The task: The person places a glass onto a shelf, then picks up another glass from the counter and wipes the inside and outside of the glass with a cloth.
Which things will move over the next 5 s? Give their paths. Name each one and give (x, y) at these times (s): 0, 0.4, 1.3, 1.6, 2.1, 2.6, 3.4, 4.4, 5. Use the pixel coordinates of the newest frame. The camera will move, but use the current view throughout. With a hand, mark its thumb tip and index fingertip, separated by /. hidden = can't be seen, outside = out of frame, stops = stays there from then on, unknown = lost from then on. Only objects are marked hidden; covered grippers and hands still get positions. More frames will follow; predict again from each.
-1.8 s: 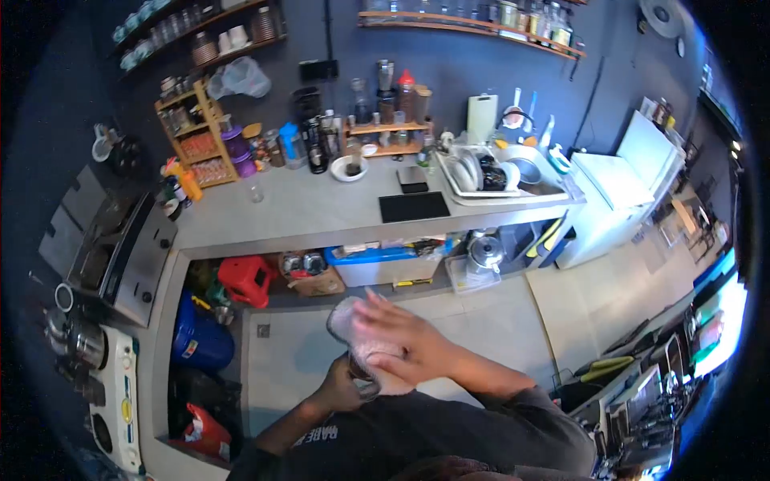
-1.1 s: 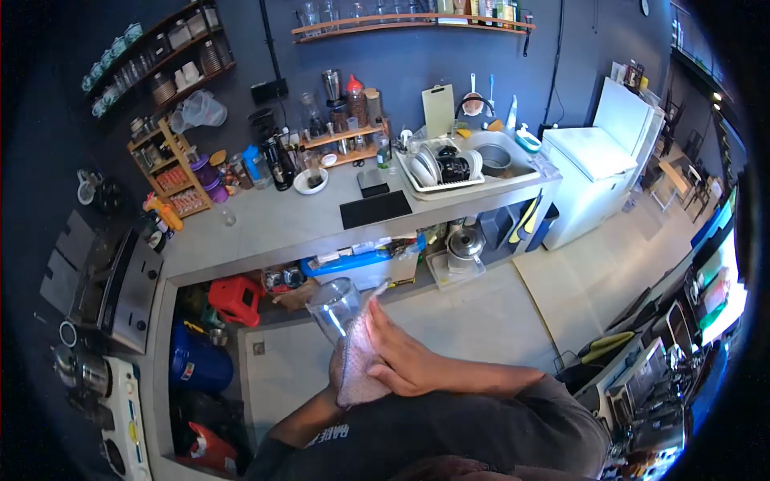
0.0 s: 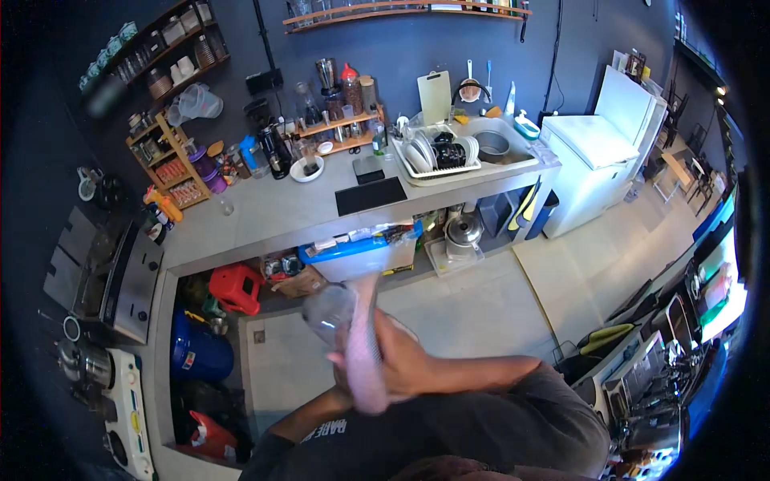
clear glass carafe: (336, 322) (341, 322) (351, 345) (341, 353) (356, 368) (340, 357) (312, 375) (341, 380) (314, 318)
pink cloth: (365, 349) (382, 343) (344, 342) (340, 354) (312, 350) (318, 370) (348, 372) (364, 374) (328, 351)
right hand: (351, 355)/(354, 308) (359, 350)/(352, 305) (362, 384)/(326, 317) (354, 393)/(330, 341) (364, 406)/(316, 339) (350, 398)/(315, 347) (356, 392)/(336, 362) (370, 375)/(354, 361) (336, 392)/(331, 326)

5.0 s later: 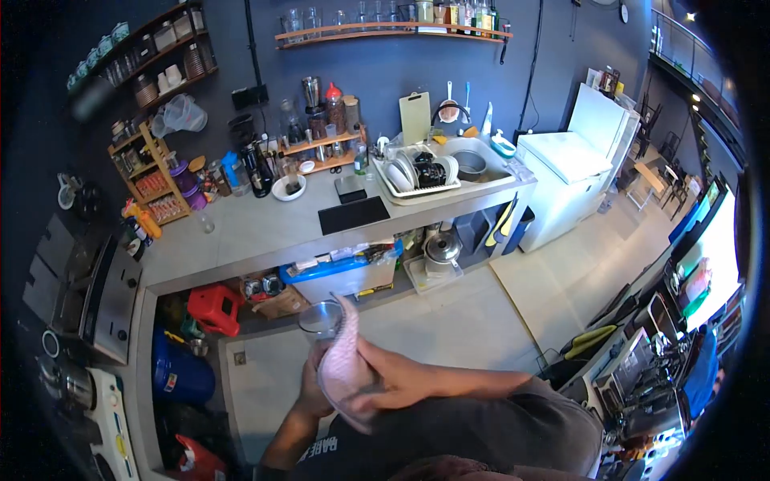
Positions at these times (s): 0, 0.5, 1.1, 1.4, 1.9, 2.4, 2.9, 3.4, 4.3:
clear glass carafe: (324, 333) (351, 338) (322, 376) (312, 383) (327, 350) (304, 322) (285, 295) (282, 376) (288, 387)
pink cloth: (344, 364) (371, 384) (360, 385) (348, 396) (337, 339) (297, 317) (304, 316) (292, 364) (306, 374)
left hand: (358, 381)/(346, 347) (379, 382)/(365, 345) (308, 396)/(307, 363) (303, 380)/(314, 354) (334, 394)/(347, 378) (316, 327)/(328, 303) (298, 323)/(315, 305) (283, 400)/(308, 377) (276, 414)/(315, 378)
right hand: (356, 404)/(344, 339) (353, 370)/(337, 349) (354, 408)/(323, 376) (368, 423)/(331, 382) (341, 359)/(326, 329) (341, 391)/(312, 322) (309, 360)/(310, 318) (283, 403)/(265, 358) (320, 402)/(287, 364)

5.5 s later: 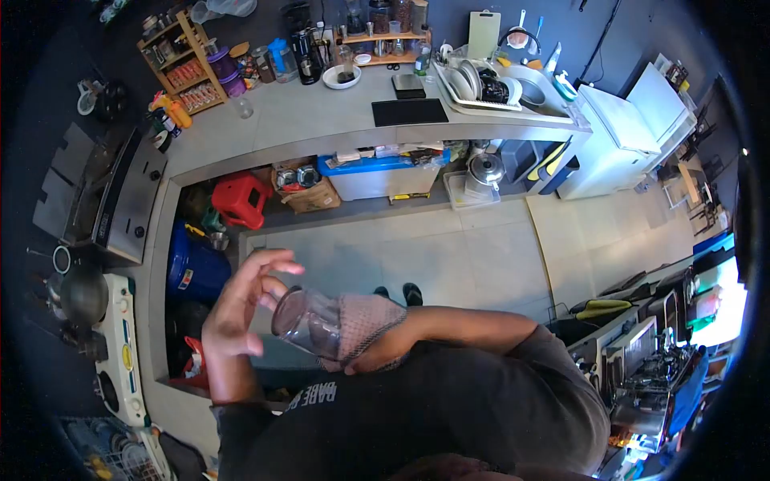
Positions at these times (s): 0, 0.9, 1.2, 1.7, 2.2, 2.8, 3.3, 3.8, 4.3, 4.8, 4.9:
clear glass carafe: (318, 326) (344, 303) (347, 305) (322, 284) (344, 270) (342, 178) (325, 150) (298, 94) (318, 103) (381, 94) (385, 91)
pink cloth: (365, 327) (398, 280) (390, 284) (420, 268) (403, 258) (391, 154) (348, 119) (370, 112) (347, 130) (417, 128) (433, 119)
left hand: (283, 349)/(301, 280) (317, 295)/(318, 284) (328, 309)/(318, 282) (273, 296)/(280, 270) (312, 269)/(313, 254) (305, 187)/(314, 183) (328, 206)/(345, 170) (279, 112)/(314, 91) (318, 126)/(338, 111) (375, 101)/(386, 96) (376, 98)/(390, 99)
right hand: (351, 367)/(336, 356) (362, 305)/(362, 286) (371, 301)/(359, 287) (380, 286)/(377, 262) (393, 314)/(362, 266) (368, 192)/(362, 152) (320, 184)/(313, 152) (351, 136)/(324, 118) (337, 126)/(338, 113) (468, 93)/(411, 106) (503, 96)/(435, 90)

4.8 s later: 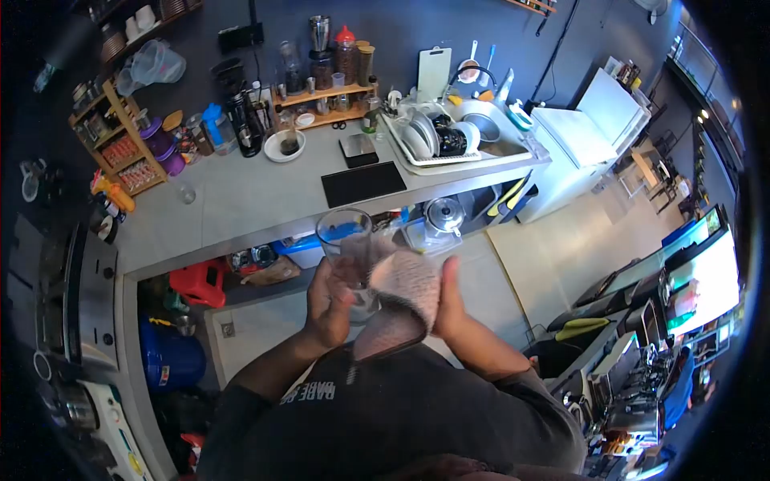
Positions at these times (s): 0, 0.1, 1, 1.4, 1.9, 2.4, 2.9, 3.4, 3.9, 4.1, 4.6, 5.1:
clear glass carafe: (351, 265) (354, 251) (422, 202) (425, 209) (387, 268) (430, 381) (431, 380) (482, 239) (494, 219) (494, 225) (499, 233) hidden
pink cloth: (399, 298) (416, 281) (489, 199) (491, 214) (432, 296) (450, 411) (458, 371) (502, 208) (506, 185) (514, 202) (494, 199) (521, 202)
left hand: (349, 292)/(354, 253) (348, 279)/(358, 248) (433, 218)/(424, 209) (442, 233)/(441, 214) (415, 298)/(419, 271) (446, 415)/(436, 390) (429, 383)/(412, 363) (481, 257)/(478, 241) (498, 239)/(488, 228) (492, 243)/(485, 226) (491, 236)/(471, 204) (511, 219)/(486, 178)
right hand: (460, 252)/(385, 255) (496, 237)/(415, 236) (514, 254)/(479, 223) (520, 269)/(487, 253) (448, 322)/(427, 297) (442, 425)/(419, 408) (480, 388)/(429, 377) (505, 200)/(492, 196) (516, 197)/(492, 175) (512, 192)/(495, 173) (497, 209)/(489, 182) (557, 206)/(497, 159)

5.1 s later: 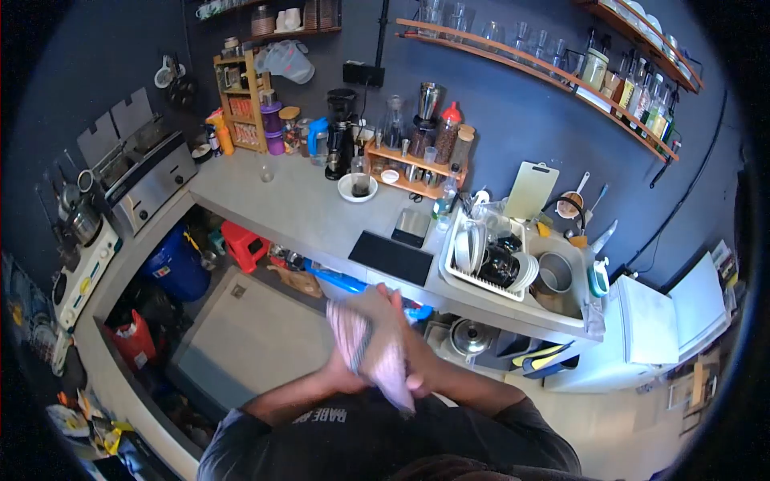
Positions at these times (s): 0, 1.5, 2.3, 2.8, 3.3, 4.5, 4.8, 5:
clear glass carafe: hidden hidden (368, 338) (376, 322) (364, 230) (327, 173) (339, 161) (352, 149)
pink cloth: (371, 345) (203, 448) (388, 358) (411, 323) (388, 230) (359, 162) (370, 141) (379, 141)
left hand: (402, 365)/(394, 305) (247, 456)/(257, 432) (347, 323)/(363, 317) (353, 301)/(361, 303) (350, 214)/(351, 217) (315, 171)/(333, 182) (324, 166)/(342, 169) (348, 158)/(359, 155)
right hand: (414, 386)/(398, 289) (208, 455)/(194, 422) (391, 388)/(368, 351) (416, 337)/(407, 321) (382, 232)/(383, 226) (344, 172)/(343, 165) (359, 153)/(359, 135) (373, 155)/(369, 142)

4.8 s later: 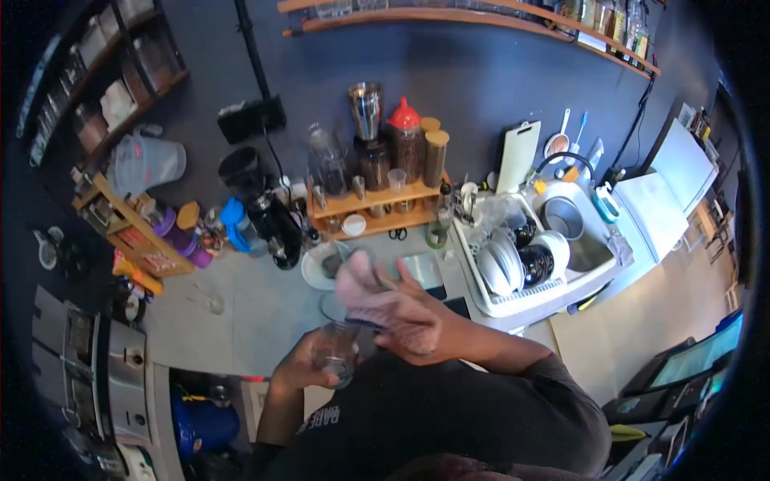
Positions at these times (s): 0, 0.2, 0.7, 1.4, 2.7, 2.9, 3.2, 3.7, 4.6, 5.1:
clear glass carafe: (338, 342) (351, 321) (439, 270) (449, 251) (483, 307) (487, 307) (479, 311) (470, 313) (349, 345) (355, 363)
pink cloth: (383, 305) (408, 308) (512, 293) (508, 272) (512, 324) (510, 325) (508, 333) (499, 309) (365, 344) (382, 372)
left hand: (332, 377)/(349, 345) (365, 354)/(363, 316) (461, 312)/(453, 280) (477, 279)/(463, 251) (500, 332)/(492, 320) (506, 326)/(491, 306) (497, 313)/(480, 298) (478, 312)/(463, 297) (406, 390)/(407, 365) (391, 416)/(409, 368)
right hand: (380, 341)/(357, 308) (425, 354)/(389, 320) (523, 354)/(486, 332) (542, 348)/(501, 299) (522, 333)/(491, 312) (520, 335)/(486, 305) (516, 342)/(487, 293) (523, 327)/(483, 297) (377, 363)/(379, 303) (387, 401)/(363, 338)

